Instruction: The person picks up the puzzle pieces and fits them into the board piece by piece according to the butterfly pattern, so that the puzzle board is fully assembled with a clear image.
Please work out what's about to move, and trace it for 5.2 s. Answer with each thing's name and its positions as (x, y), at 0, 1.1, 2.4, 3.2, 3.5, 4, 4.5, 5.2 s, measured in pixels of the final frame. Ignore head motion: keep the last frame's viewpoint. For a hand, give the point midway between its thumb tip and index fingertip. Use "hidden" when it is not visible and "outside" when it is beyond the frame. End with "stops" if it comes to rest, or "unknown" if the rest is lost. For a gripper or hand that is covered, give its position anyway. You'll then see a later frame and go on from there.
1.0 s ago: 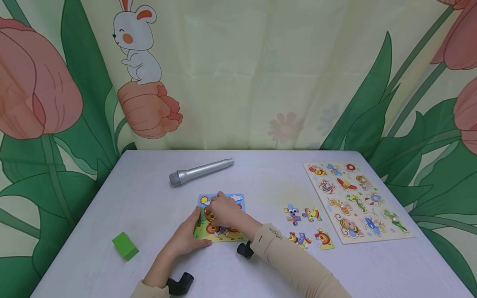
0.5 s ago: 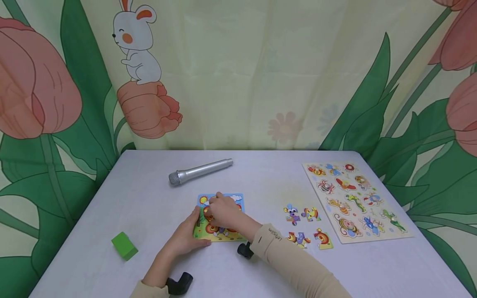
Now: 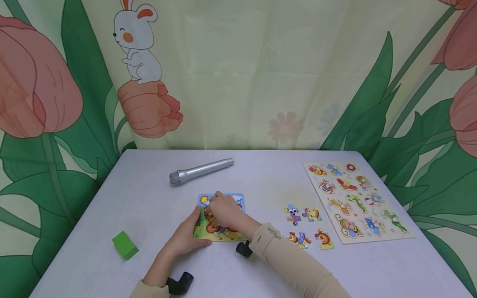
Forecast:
purple butterfly face puzzle piece: (293, 214) (293, 214) (293, 214) (293, 214) (294, 214) (294, 214) (289, 213) (262, 209)
right hand: (209, 223) (209, 224) (239, 204) (287, 211) (295, 214) (297, 214) (293, 213) (267, 211)

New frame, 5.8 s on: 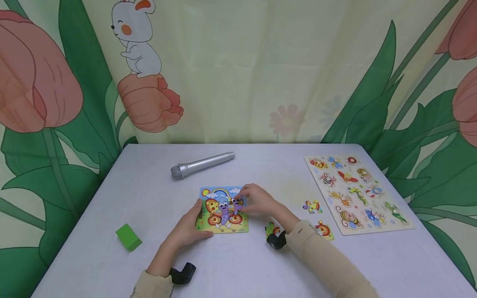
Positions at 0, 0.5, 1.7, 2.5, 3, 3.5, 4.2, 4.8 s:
purple butterfly face puzzle piece: (237, 203) (226, 207) stops
right hand: (239, 206) (227, 211) (224, 212) (254, 200) (288, 200) (310, 203) (318, 206) (318, 208)

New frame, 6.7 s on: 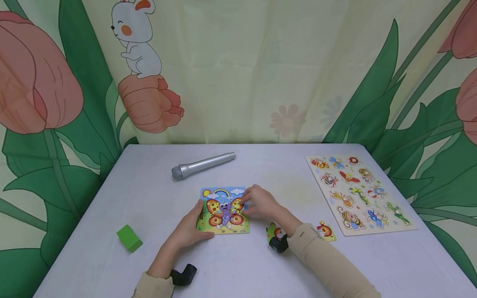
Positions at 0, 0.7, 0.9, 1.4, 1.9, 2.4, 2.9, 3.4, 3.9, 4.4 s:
green corner puzzle piece: (273, 232) (273, 232) (273, 232) (273, 232) (273, 232) (274, 234) (274, 235) (271, 233) (253, 224) (216, 219)
right hand: (243, 211) (241, 213) (241, 213) (242, 211) (256, 212) (275, 229) (278, 238) (276, 236) (257, 228) (228, 222)

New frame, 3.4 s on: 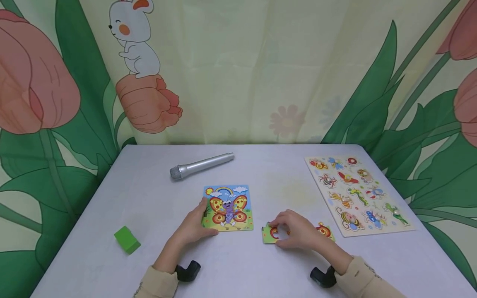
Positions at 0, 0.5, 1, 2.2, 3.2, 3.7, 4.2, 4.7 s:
green corner puzzle piece: (270, 234) (252, 225) (214, 220) stops
right hand: (275, 237) (256, 230) (227, 223) (216, 223) (222, 221) (251, 219) (282, 229) (302, 235)

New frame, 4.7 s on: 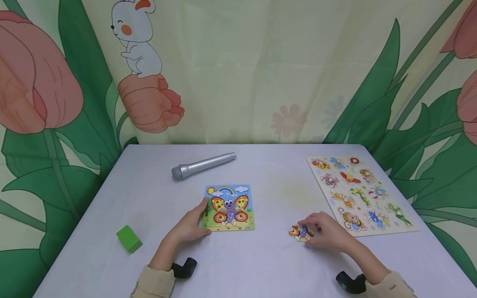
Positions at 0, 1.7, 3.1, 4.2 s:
purple butterfly body puzzle piece: (301, 233) (262, 223) (231, 218) (230, 219)
right hand: (303, 235) (270, 226) (234, 224) (236, 219)

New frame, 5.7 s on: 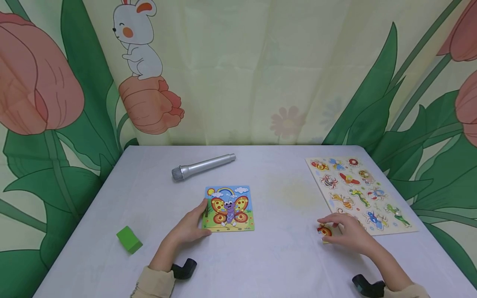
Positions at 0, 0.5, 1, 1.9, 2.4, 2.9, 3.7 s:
orange wing corner puzzle piece: (326, 233) (326, 234) (317, 230) (269, 221) (248, 220) (243, 218) hidden
right hand: (322, 231) (330, 237) (321, 233) (274, 226) (254, 224) (246, 223) unknown

